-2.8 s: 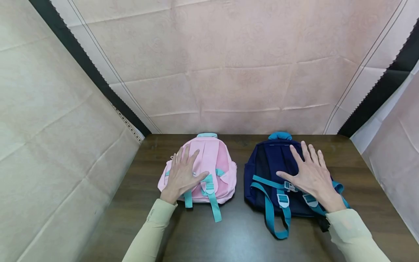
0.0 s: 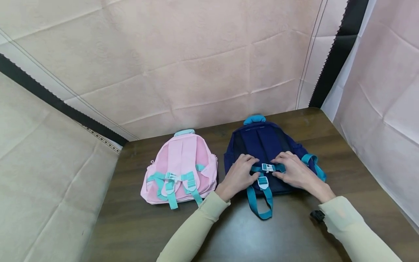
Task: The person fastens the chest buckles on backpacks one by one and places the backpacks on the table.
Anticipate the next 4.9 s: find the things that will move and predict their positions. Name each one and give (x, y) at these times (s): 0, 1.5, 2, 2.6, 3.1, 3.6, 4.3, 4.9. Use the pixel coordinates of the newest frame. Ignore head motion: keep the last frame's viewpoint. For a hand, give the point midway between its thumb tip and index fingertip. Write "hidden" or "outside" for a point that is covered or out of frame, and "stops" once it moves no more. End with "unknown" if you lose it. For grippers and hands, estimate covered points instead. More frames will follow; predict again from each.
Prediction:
left hand: (258, 167) (262, 166) (263, 165) (264, 166) (266, 166) (265, 166) (256, 167) (243, 169)
right hand: (271, 168) (273, 166) (272, 165) (272, 166) (271, 165) (271, 165) (269, 167) (259, 163)

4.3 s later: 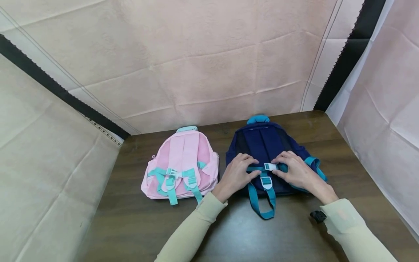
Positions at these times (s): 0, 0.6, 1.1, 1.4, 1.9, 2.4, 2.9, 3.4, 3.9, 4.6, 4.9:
left hand: (258, 168) (245, 170) (227, 173) (212, 169) (187, 166) (176, 171) (172, 172) (170, 171) (171, 171) (174, 171) (174, 170)
right hand: (271, 168) (261, 164) (249, 163) (237, 166) (216, 167) (196, 170) (181, 173) (179, 174) (179, 172) (180, 169) (180, 168)

